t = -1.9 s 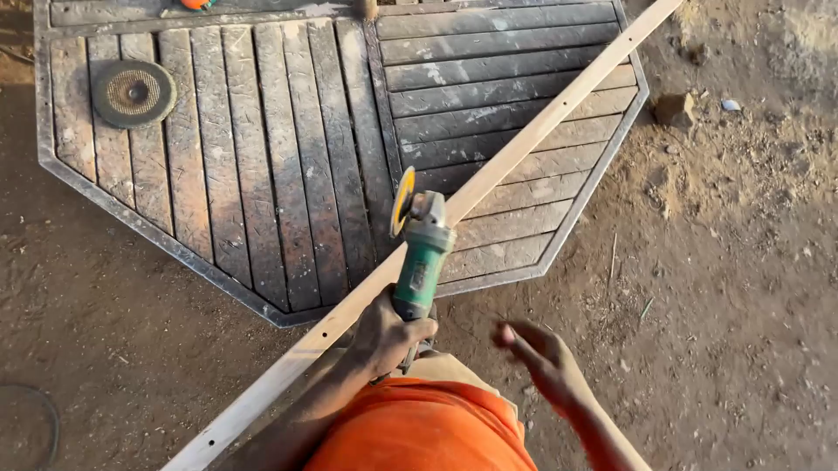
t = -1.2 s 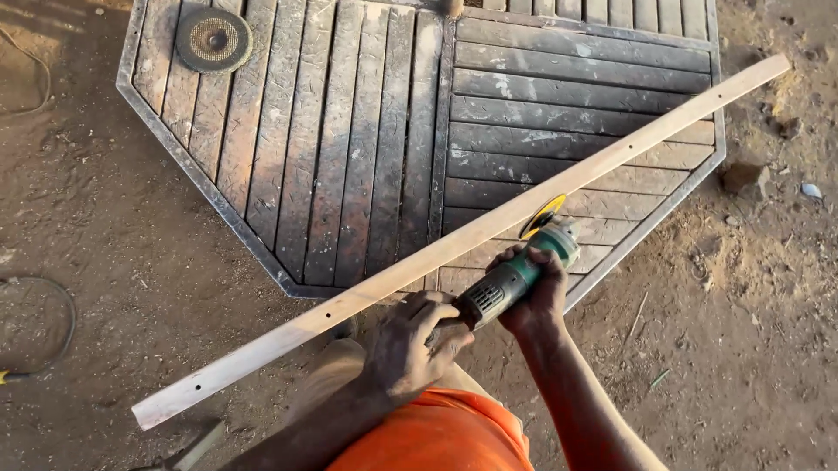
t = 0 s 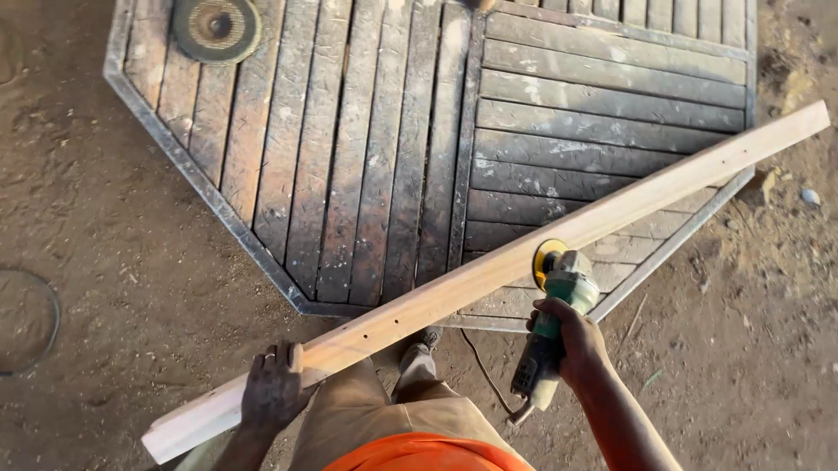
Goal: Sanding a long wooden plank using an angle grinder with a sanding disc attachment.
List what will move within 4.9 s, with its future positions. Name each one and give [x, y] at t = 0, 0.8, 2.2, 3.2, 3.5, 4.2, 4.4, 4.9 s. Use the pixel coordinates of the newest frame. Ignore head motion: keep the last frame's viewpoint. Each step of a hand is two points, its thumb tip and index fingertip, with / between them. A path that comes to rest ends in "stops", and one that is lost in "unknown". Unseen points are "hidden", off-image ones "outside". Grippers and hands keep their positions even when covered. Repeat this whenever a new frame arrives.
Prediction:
green angle grinder with yellow sanding disc: [554, 321] [457, 367] [594, 274] [500, 339] [463, 362] [321, 439] [382, 419] outside
long pale wooden plank with drilled holes: [524, 258] [532, 252] [549, 240] [563, 239] [563, 243] [536, 259] [535, 266] [514, 270]
left hand: [325, 380]/[294, 344] [322, 377]/[292, 349] [369, 348]/[349, 307] [379, 347]/[356, 302] [281, 355]/[259, 328] [155, 379]/[161, 421] [140, 417]/[153, 409] [119, 416]/[183, 427]
right hand: [537, 305]/[539, 306] [430, 365]/[443, 359] [571, 260]/[580, 261] [473, 334]/[482, 330] [436, 349]/[449, 350] [289, 435]/[309, 422] [359, 409]/[370, 411] outside

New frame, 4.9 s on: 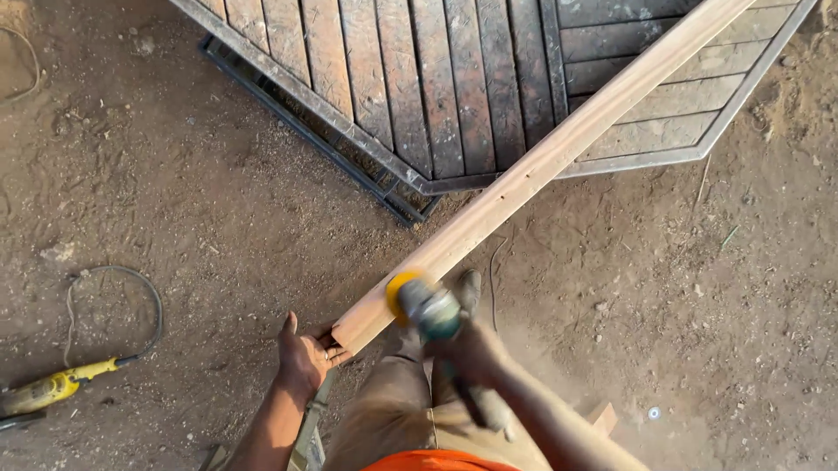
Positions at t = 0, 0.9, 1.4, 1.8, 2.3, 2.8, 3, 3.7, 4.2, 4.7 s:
green angle grinder with yellow sanding disc: [452, 340] [507, 296] [441, 381] [445, 373] [511, 303] [473, 347] [542, 273] [552, 258] [421, 392] [423, 384]
long pale wooden plank with drilled holes: [642, 76] [632, 89] [622, 93] [628, 90] [626, 94] [631, 89] [631, 87] [637, 84] [628, 88] [609, 100]
left hand: [288, 313]/[341, 320] [277, 320]/[335, 321] [280, 316]/[336, 325] [278, 315]/[328, 326] [281, 315]/[338, 327] [282, 318]/[338, 327] [285, 319]/[337, 326] [279, 313]/[337, 322] [276, 321]/[336, 326] [271, 318]/[336, 327]
right hand: [422, 353]/[435, 330] [477, 299]/[490, 300] [416, 386]/[427, 370] [417, 381]/[439, 370] [484, 307]/[495, 306] [450, 353]/[455, 334] [521, 276]/[525, 265] [521, 258]/[531, 260] [403, 418]/[424, 391] [402, 400]/[425, 376]

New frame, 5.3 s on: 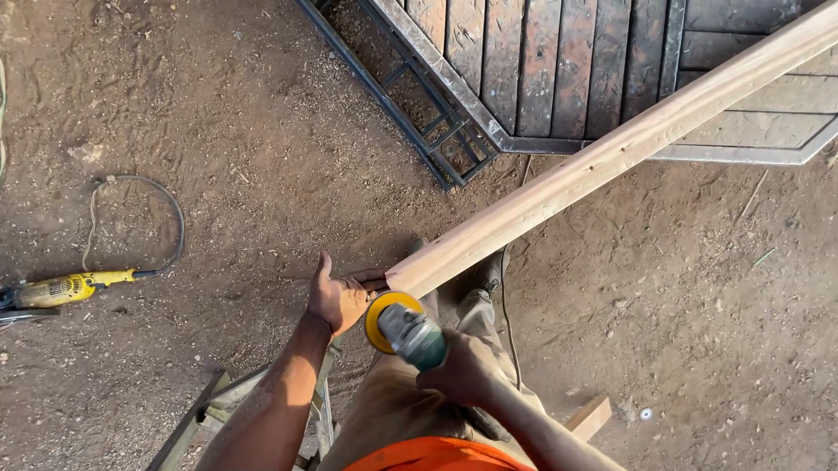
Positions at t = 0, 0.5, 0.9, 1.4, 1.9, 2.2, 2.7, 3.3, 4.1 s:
green angle grinder with yellow sanding disc: [436, 358] [434, 346] [508, 302] [499, 337] [502, 334] [515, 327] [530, 318] [640, 251] [693, 213]
long pale wooden plank with drilled holes: [753, 72] [746, 70] [749, 68] [741, 72] [741, 74] [780, 58] [783, 56] [779, 54] [798, 42]
left hand: [321, 247]/[386, 269] [318, 249]/[377, 276] [318, 249]/[389, 272] [318, 244]/[386, 265] [318, 245]/[385, 265] [323, 245]/[384, 266] [321, 249]/[382, 266] [363, 250]/[383, 264] [523, 213]/[510, 182]
right hand: [419, 384]/[436, 347] [414, 371]/[430, 336] [482, 307]/[495, 307] [477, 349]/[492, 336] [481, 343]/[494, 329] [493, 337]/[500, 326] [506, 325]/[517, 313] [615, 258]/[615, 251] [672, 213]/[671, 213]

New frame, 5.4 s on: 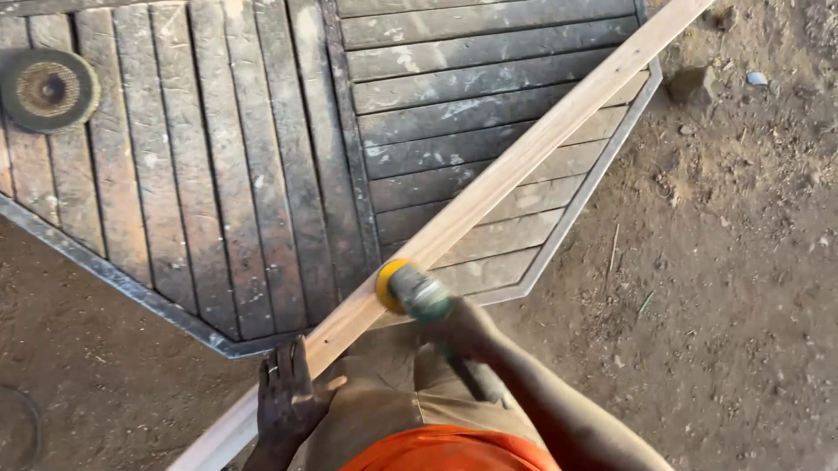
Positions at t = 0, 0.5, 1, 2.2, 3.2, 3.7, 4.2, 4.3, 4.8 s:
green angle grinder with yellow sanding disc: [445, 323] [535, 245] [543, 244] [471, 318] [523, 254] [530, 244] [527, 276] [539, 280] [553, 273]
long pale wooden plank with drilled holes: [478, 196] [489, 188] [488, 186] [410, 296] [403, 295] [407, 289] [414, 292] [419, 288] [423, 281]
left hand: [344, 376]/[297, 336] [363, 336]/[332, 305] [364, 336]/[332, 304] [312, 423]/[288, 395] [369, 357]/[341, 331] [362, 358]/[329, 327] [405, 337]/[364, 297] [419, 317]/[385, 277] [419, 305]/[397, 266]
right hand: [424, 327]/[435, 322] [510, 251]/[515, 248] [518, 250]/[522, 247] [455, 327]/[461, 318] [495, 266]/[503, 258] [508, 252]/[513, 245] [512, 285]/[512, 280] [516, 290]/[520, 281] [531, 285]/[535, 276]

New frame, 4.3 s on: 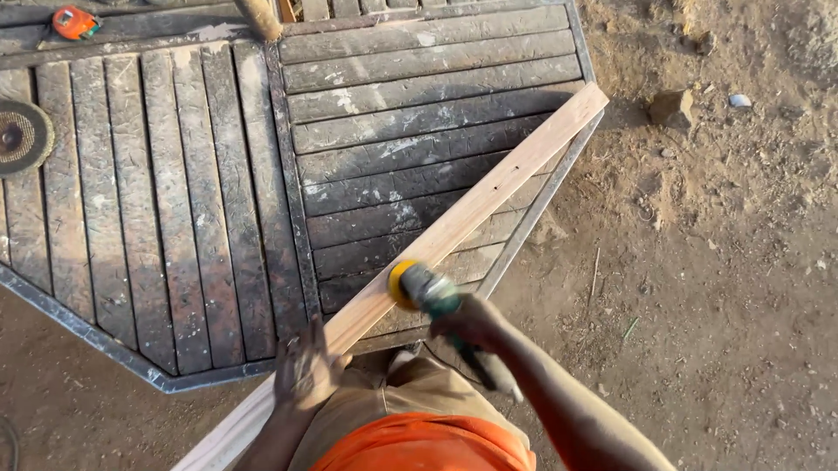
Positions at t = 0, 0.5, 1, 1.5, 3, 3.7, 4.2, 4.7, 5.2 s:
green angle grinder with yellow sanding disc: [457, 322] [472, 314] [538, 252] [613, 147] [632, 132] [615, 169] [647, 141] [661, 153] [650, 169]
long pale wooden plank with drilled holes: [350, 326] [356, 319] [363, 312] [347, 327] [377, 304] [374, 300] [375, 301] [399, 283] [424, 283]
left hand: [349, 355]/[315, 315] [350, 343]/[330, 304] [353, 347]/[329, 309] [339, 365]/[312, 326] [423, 276]/[394, 250] [425, 279]/[390, 255] [413, 290]/[399, 248] [475, 245]/[450, 210] [481, 250]/[475, 229]
right hand: [433, 332]/[439, 322] [449, 327]/[457, 316] [514, 257]/[521, 248] [595, 149]/[597, 147] [605, 131]/[612, 131] [594, 171]/[595, 168] [626, 134]/[627, 136] [642, 145]/[641, 143] [622, 173]/[625, 173]

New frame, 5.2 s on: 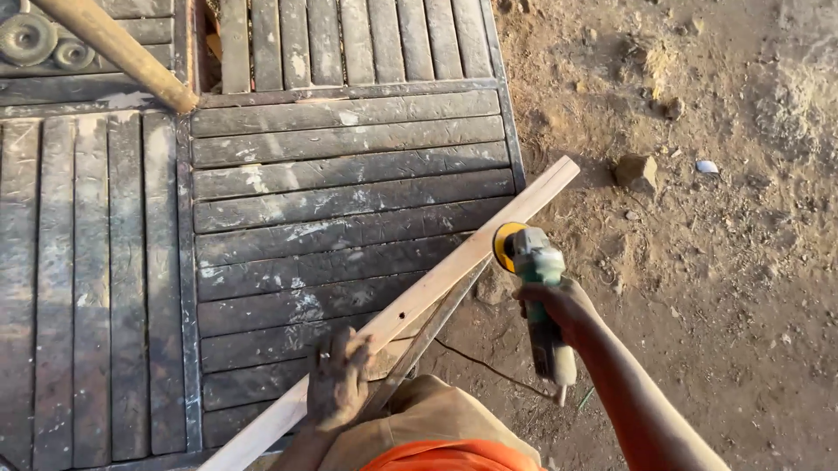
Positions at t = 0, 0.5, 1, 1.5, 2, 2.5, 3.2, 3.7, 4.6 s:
green angle grinder with yellow sanding disc: [545, 298] [468, 344] [565, 241] [600, 213] [585, 219] [581, 218] [522, 280] [491, 323] [504, 322]
long pale wooden plank with drilled holes: [295, 406] [305, 396] [291, 409] [299, 395] [297, 397] [302, 393] [291, 406] [290, 408] [279, 423]
left hand: [370, 364]/[366, 339] [373, 366]/[345, 328] [354, 371]/[337, 345] [353, 371]/[336, 344] [352, 369]/[338, 341] [356, 365]/[338, 341] [355, 373]/[335, 345] [360, 371]/[338, 337] [354, 412]/[321, 342]
right hand: [515, 300]/[522, 296] [443, 358]/[454, 348] [541, 242]/[550, 236] [572, 213]/[580, 212] [559, 221]/[567, 220] [554, 219]/[559, 218] [494, 288]/[500, 276] [465, 331]/[468, 319] [478, 325]/[485, 321]

